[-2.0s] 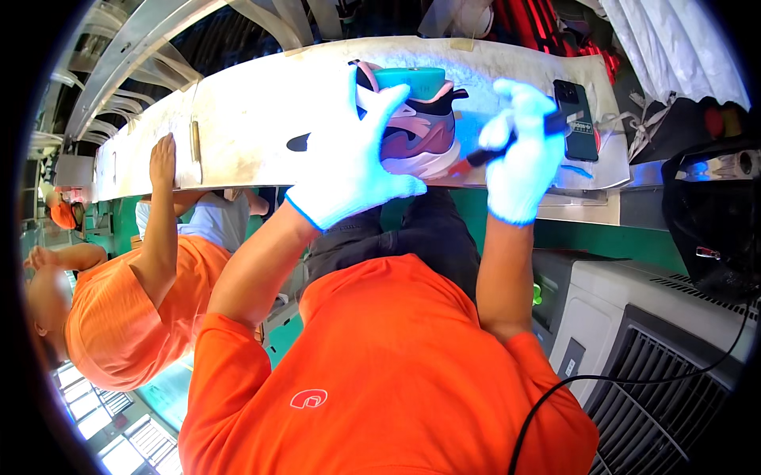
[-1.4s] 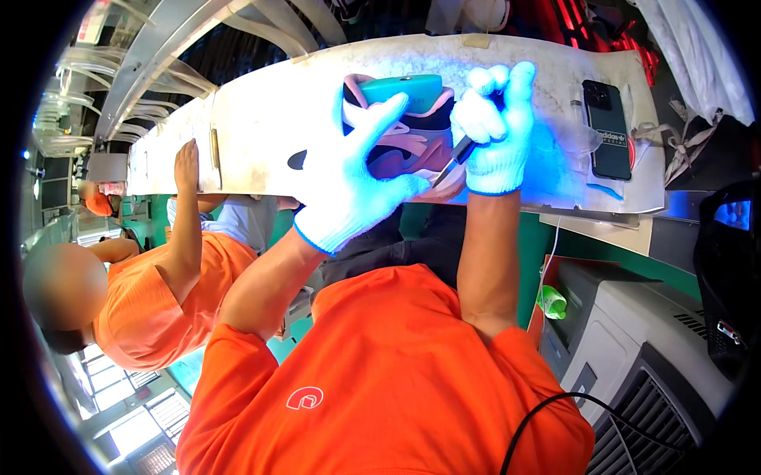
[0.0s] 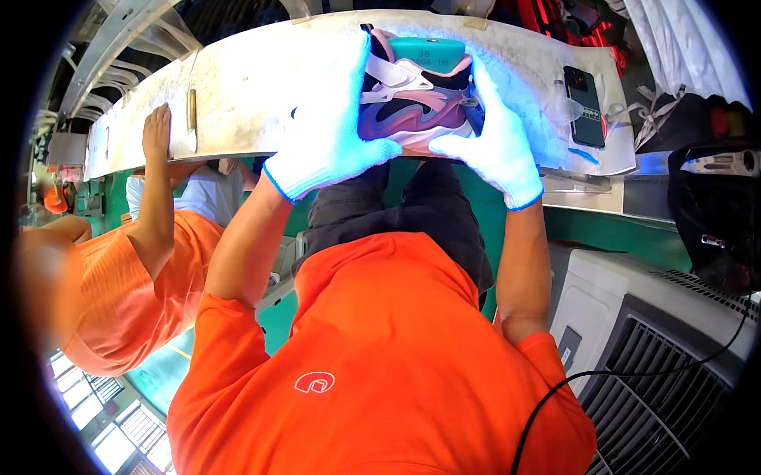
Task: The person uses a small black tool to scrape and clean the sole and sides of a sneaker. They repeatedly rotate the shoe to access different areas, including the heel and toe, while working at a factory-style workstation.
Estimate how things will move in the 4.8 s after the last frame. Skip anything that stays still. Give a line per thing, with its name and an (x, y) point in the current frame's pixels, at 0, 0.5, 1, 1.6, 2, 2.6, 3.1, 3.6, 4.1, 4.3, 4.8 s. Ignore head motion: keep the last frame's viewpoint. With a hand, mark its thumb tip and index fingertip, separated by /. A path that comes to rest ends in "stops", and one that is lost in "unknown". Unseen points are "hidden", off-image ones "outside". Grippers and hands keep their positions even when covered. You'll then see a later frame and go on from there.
black-handled scraping tool: (473, 109) (469, 118) (473, 108) (485, 120) (474, 122) (467, 129) (472, 126) (469, 119) (464, 142) stops
left hand: (391, 140)/(366, 40) (402, 131)/(366, 32) (404, 125)/(400, 39) (415, 136)/(404, 44) (412, 145)/(400, 53) (401, 143)/(394, 50) (410, 156)/(393, 62) (400, 150)/(384, 52) (406, 136)/(372, 28) (403, 145)/(373, 36) (411, 145)/(382, 38)
right hand: (431, 143)/(475, 61) (424, 152)/(478, 66) (424, 135)/(469, 67) (430, 137)/(462, 87) (428, 145)/(448, 100) (433, 159)/(452, 95) (433, 150)/(440, 114) (443, 143)/(441, 118) (498, 88)/(481, 106) (489, 86)/(478, 99) (471, 81)/(455, 88)

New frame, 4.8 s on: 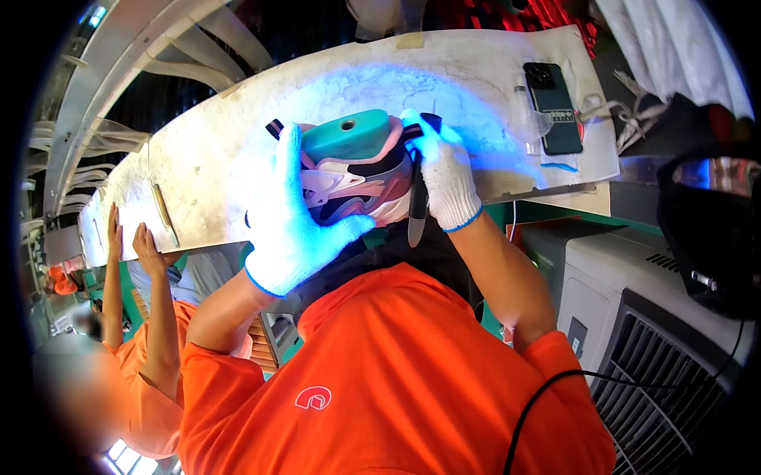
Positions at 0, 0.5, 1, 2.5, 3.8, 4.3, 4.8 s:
pink, white and black sneaker on a teal last: (357, 176) (349, 185) (348, 173) (344, 193) (345, 214) (345, 211) (343, 217)
left hand: (365, 216)/(297, 122) (360, 229)/(297, 138) (354, 220)/(286, 125) (318, 207)/(279, 113) (353, 298)/(323, 218) (364, 293)/(329, 220) (361, 296)/(340, 225)
right hand: (416, 118)/(402, 128) (406, 118)/(399, 131) (398, 114)/(392, 124) (442, 124)/(420, 140) (386, 142)/(372, 155) (364, 154)/(357, 164) (359, 161)/(370, 176)

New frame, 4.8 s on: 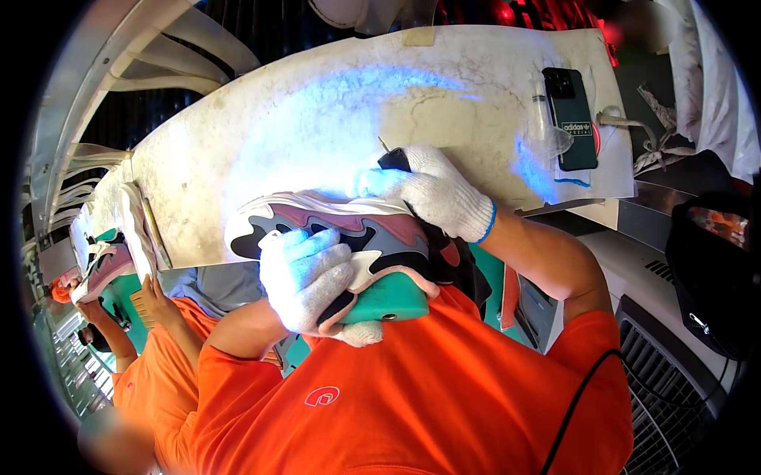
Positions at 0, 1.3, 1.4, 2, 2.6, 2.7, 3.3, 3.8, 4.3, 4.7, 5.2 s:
pink, white and black sneaker on a teal last: (351, 247) (340, 211) (340, 211) (340, 178) (289, 281) (290, 281) (302, 271) (319, 275) (391, 260) (393, 196) (310, 230)
black-handled scraping tool: (422, 211) (375, 64) (393, 71) (420, 136) stops
left hand: (377, 334)/(349, 260) (297, 228)/(262, 186) (294, 235)/(246, 202) (326, 246)/(336, 219) (305, 294)/(306, 242) (305, 293)/(308, 242) (262, 252)/(296, 228) (279, 265)/(307, 230) (356, 273)/(373, 227) (250, 211)/(277, 171) (253, 258)/(186, 203)
right hand: (364, 180)/(375, 193) (334, 92)/(346, 66) (372, 77)/(391, 37) (374, 153)/(364, 127) (332, 338)/(328, 285) (332, 339)/(328, 284) (340, 338)/(339, 283) (355, 339)/(355, 285) (414, 327)/(438, 261) (432, 268)/(434, 190) (374, 227)/(366, 171)

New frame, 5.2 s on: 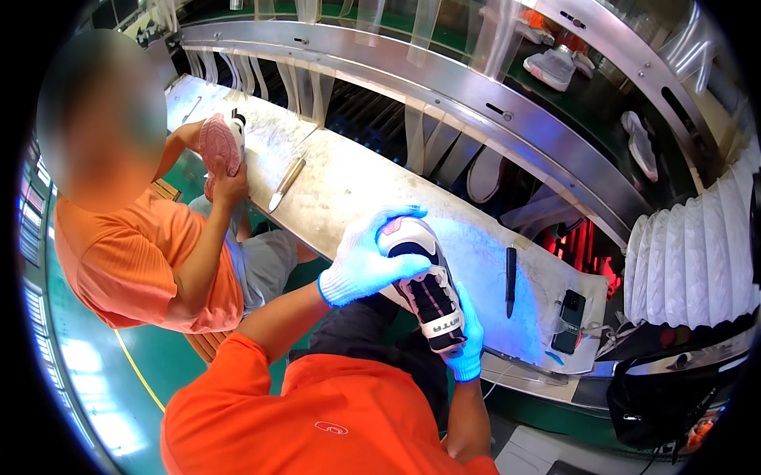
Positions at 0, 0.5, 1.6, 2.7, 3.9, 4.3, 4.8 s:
pink, white and black sneaker on a teal last: (426, 285) (425, 279) (434, 235) (429, 259) hidden hidden hidden
black-handled scraping tool: (510, 280) (510, 280) (477, 293) (493, 309) stops
black and white sneaker upper on a teal last: (484, 175) (484, 175) (484, 175) (484, 175) hidden hidden (431, 278)
white and pink shoe sole: (549, 68) (549, 68) (549, 68) (549, 68) hidden (534, 57) (542, 56)
left hand: (425, 263)/(415, 208) (420, 237)/(417, 202) (412, 255)/(417, 207) (380, 264)/(358, 220) (480, 200)/(467, 168) (479, 162)/(476, 157) (417, 307)/(429, 304)
right hand: (435, 319)/(457, 286) (421, 331)/(456, 285) (460, 293)/(468, 292) (466, 285)/(458, 261) (535, 73)/(536, 66) (534, 70)/(539, 56) (542, 71)/(543, 63)

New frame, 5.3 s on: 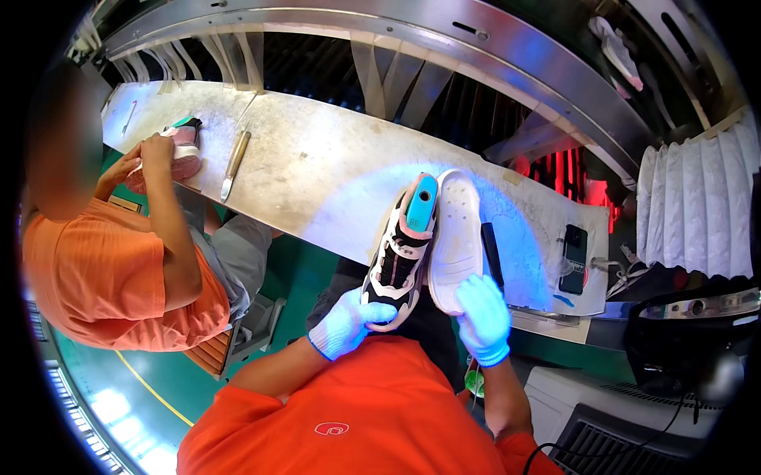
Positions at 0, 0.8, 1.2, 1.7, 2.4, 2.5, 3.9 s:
black and white sneaker upper on a teal last: (401, 252) (390, 256) (421, 223) (464, 248) (447, 288) (447, 289) (435, 290)
white and pink shoe sole: (455, 241) (450, 260) (465, 264) (479, 344) (447, 364) (446, 364) (429, 365)
left hand: (390, 311)/(401, 290) (369, 343)/(361, 298) (416, 285)/(434, 263) (460, 311)/(465, 298) (439, 377)/(427, 357) (440, 377)/(428, 358) (404, 375)/(434, 315)
right hand: (463, 306)/(458, 291) (454, 318)/(463, 294) (473, 311)/(479, 298) (495, 327)/(507, 298) (443, 367)/(471, 361) (443, 367)/(471, 362) (419, 369)/(456, 349)

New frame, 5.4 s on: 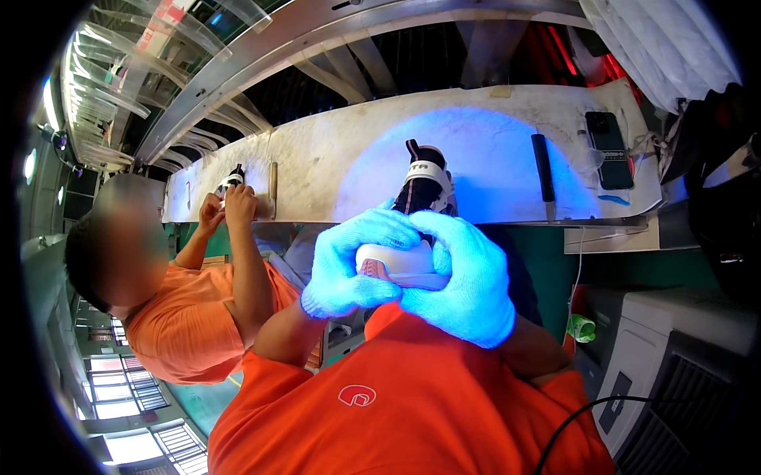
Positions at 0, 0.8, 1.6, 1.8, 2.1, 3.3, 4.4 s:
black and white sneaker upper on a teal last: (416, 208) (403, 208) (403, 205) (400, 201) (397, 198) (396, 177) (407, 176)
white and pink shoe sole: (404, 278) (381, 274) (389, 265) (386, 261) (381, 259) (377, 221) (386, 215)
left hand: (394, 297)/(403, 241) (374, 278)/(377, 238) (369, 276)/(369, 227) (366, 273)/(366, 224) (374, 268)/(365, 213) (347, 225)/(348, 180) (358, 234)/(369, 172)
right hand: (394, 282)/(414, 219) (364, 279)/(384, 218) (391, 274)/(407, 224) (385, 272)/(397, 217) (376, 268)/(391, 213) (381, 241)/(406, 193) (399, 241)/(429, 192)

